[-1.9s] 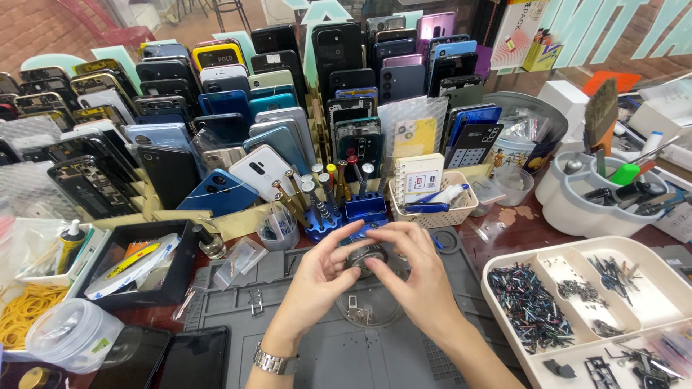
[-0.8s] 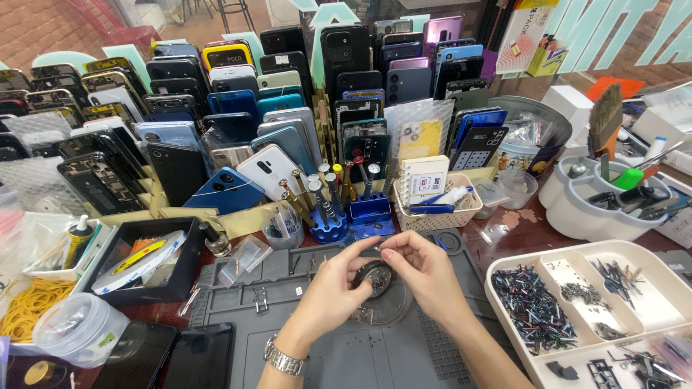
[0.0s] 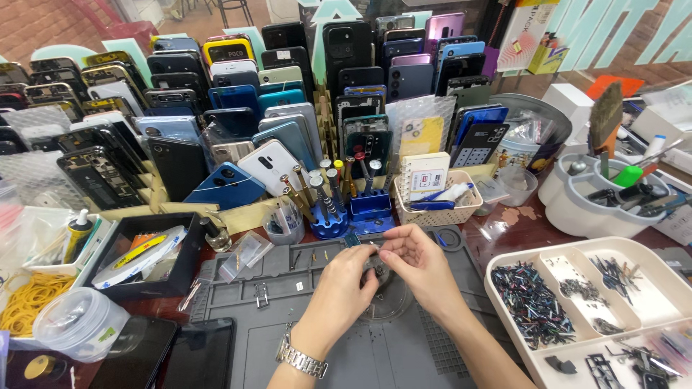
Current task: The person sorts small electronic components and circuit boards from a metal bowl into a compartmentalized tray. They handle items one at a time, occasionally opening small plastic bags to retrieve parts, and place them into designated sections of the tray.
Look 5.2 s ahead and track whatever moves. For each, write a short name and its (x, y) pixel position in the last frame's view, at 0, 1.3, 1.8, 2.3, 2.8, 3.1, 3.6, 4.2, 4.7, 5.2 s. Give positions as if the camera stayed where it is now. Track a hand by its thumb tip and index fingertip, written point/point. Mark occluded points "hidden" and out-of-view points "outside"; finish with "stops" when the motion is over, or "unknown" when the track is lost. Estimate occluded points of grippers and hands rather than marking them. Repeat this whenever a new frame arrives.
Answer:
round metal magnet disc: (376, 277) (379, 281) (379, 281) (379, 281) (389, 278) (387, 278) (372, 250) (370, 247) (377, 248) (380, 251)
left hand: (374, 269)/(374, 245) (482, 284)/(474, 283) (609, 330)/(601, 322) (580, 301)/(566, 293) (396, 295)/(388, 262) (397, 293)/(390, 259) (348, 229)/(379, 235) (348, 228)/(376, 234) (361, 234)/(381, 228) (362, 237)/(383, 231)
right hand: (383, 254)/(384, 238) (493, 288)/(491, 280) (635, 329)/(622, 325) (571, 292)/(578, 287) (426, 263)/(423, 261) (410, 250)/(405, 247) (405, 242)/(400, 237) (384, 259)/(386, 246) (387, 260)/(392, 253) (391, 256)/(396, 259)

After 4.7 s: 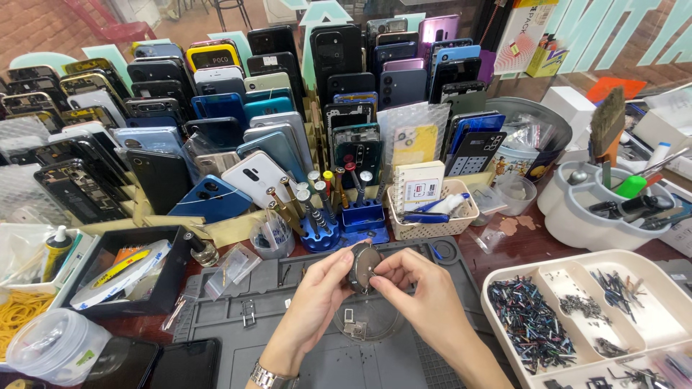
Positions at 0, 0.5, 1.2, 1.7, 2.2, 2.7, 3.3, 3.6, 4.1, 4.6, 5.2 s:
round metal magnet disc: (365, 268) (369, 270) (363, 267) (362, 268) (362, 267) (355, 264) (358, 267) (360, 268) (357, 265) (352, 267) (352, 267)
left hand: (347, 254)/(370, 246) (348, 257)/(372, 249) (336, 247)/(370, 243) (335, 248)/(369, 243) (336, 249)/(369, 242) (331, 248)/(363, 243) (335, 248)/(368, 244) (337, 250)/(368, 246) (333, 248)/(367, 243) stops
right hand: (376, 282)/(381, 274) (380, 276)/(386, 279) (374, 272)/(383, 253) (383, 265)/(385, 255) (387, 263)/(387, 263) (378, 276)/(379, 261) (386, 266)/(383, 264) (385, 262)/(382, 264) (389, 262)/(387, 261) (388, 265)/(376, 259) (385, 265)/(378, 262)

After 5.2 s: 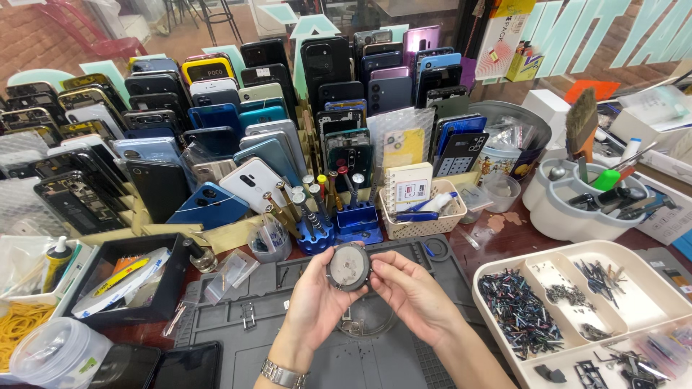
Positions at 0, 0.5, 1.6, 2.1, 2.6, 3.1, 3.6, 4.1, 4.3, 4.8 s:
round metal magnet disc: (348, 266) (348, 267) (346, 268) (347, 269) (345, 267) (330, 259) (334, 260) (341, 262) (336, 259) (353, 256)
left hand: (326, 249)/(357, 246) (328, 249)/(358, 247) (328, 249)/(357, 247) (329, 249)/(357, 250) (327, 248)/(356, 246) (307, 243)/(332, 235) (312, 244)/(337, 238) (318, 247)/(343, 240) (312, 244)/(337, 235) (339, 250)/(350, 221)
right hand: (380, 263)/(374, 261) (377, 265)/(373, 261) (380, 265)/(372, 261) (377, 265)/(372, 259) (378, 264)/(372, 262) (385, 261)/(374, 264) (370, 272)/(365, 268) (363, 271)/(360, 275) (370, 267)/(364, 271) (363, 264)/(361, 264)

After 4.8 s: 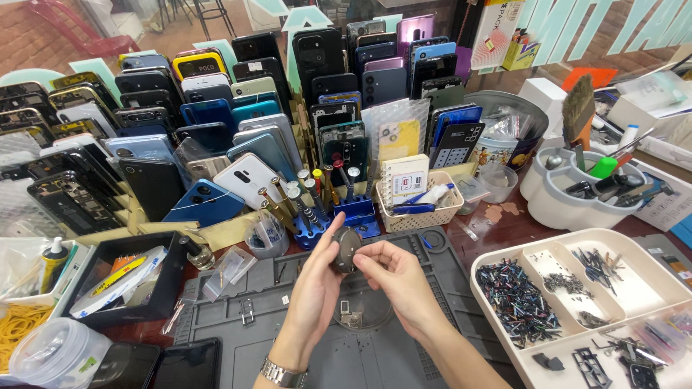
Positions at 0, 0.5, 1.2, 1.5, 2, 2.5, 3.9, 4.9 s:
left hand: (331, 243)/(343, 214) (340, 247)/(345, 216) (353, 250)/(338, 226) (329, 239)/(333, 225) (345, 252)/(349, 229) (348, 254)/(347, 234) (352, 260)/(348, 227) (340, 250)/(345, 224)
right hand: (357, 257)/(355, 257) (365, 256)/(361, 262) (357, 264)/(354, 266) (373, 255)/(373, 263) (382, 248)/(375, 243) (374, 250)/(369, 250) (373, 249)/(366, 251) (372, 254)/(362, 252)

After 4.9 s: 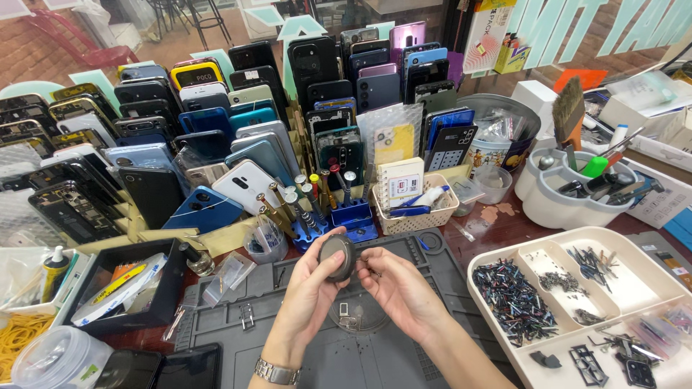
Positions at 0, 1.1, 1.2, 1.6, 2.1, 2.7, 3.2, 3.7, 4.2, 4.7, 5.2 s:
round metal magnet disc: (337, 259) (336, 259) (337, 259) (340, 261) (341, 262) (340, 260) (341, 261) (339, 261) (373, 296) (374, 309) (374, 309)
left hand: (340, 254)/(344, 229) (348, 257)/(342, 231) (349, 258)/(343, 231) (353, 263)/(340, 231) (354, 264)/(342, 228) (354, 262)/(341, 231) (353, 261)/(350, 236) (347, 262)/(343, 238) (368, 319)/(374, 289) (367, 335)/(376, 287) (434, 255)/(432, 246)
right hand: (372, 257)/(362, 256) (366, 260)/(358, 257) (367, 259)/(359, 258) (372, 257)/(363, 257) (367, 259)/(362, 257) (367, 259)/(362, 256) (373, 255)/(365, 254) (384, 246)/(376, 250) (390, 243)/(383, 244) (388, 250)/(381, 252) (444, 255)/(434, 257)

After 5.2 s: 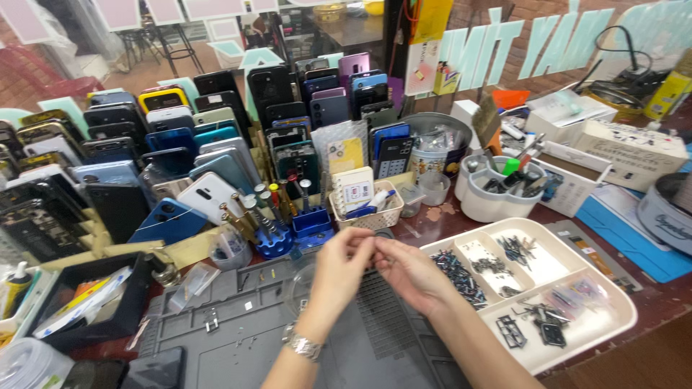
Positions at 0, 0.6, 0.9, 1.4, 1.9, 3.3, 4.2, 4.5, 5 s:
round metal magnet disc: (326, 295) (326, 295) (326, 295) (326, 295) (326, 295) (326, 295) (316, 291) (313, 286) (302, 259)
left hand: (371, 240)/(371, 234) (482, 248)/(482, 244) (483, 259)/(481, 258) (475, 252)/(481, 246) (473, 244)/(474, 243) (419, 241)/(417, 233) (305, 256)/(309, 249) (296, 250)/(301, 243) (281, 247)/(311, 248)
right hand: (384, 242)/(375, 244) (479, 256)/(482, 248) (486, 260)/(485, 257) (498, 253)/(486, 244) (479, 251)/(482, 248) (420, 250)/(425, 243) (317, 316)/(323, 272) (308, 305)/(314, 266) (299, 277)/(300, 238)

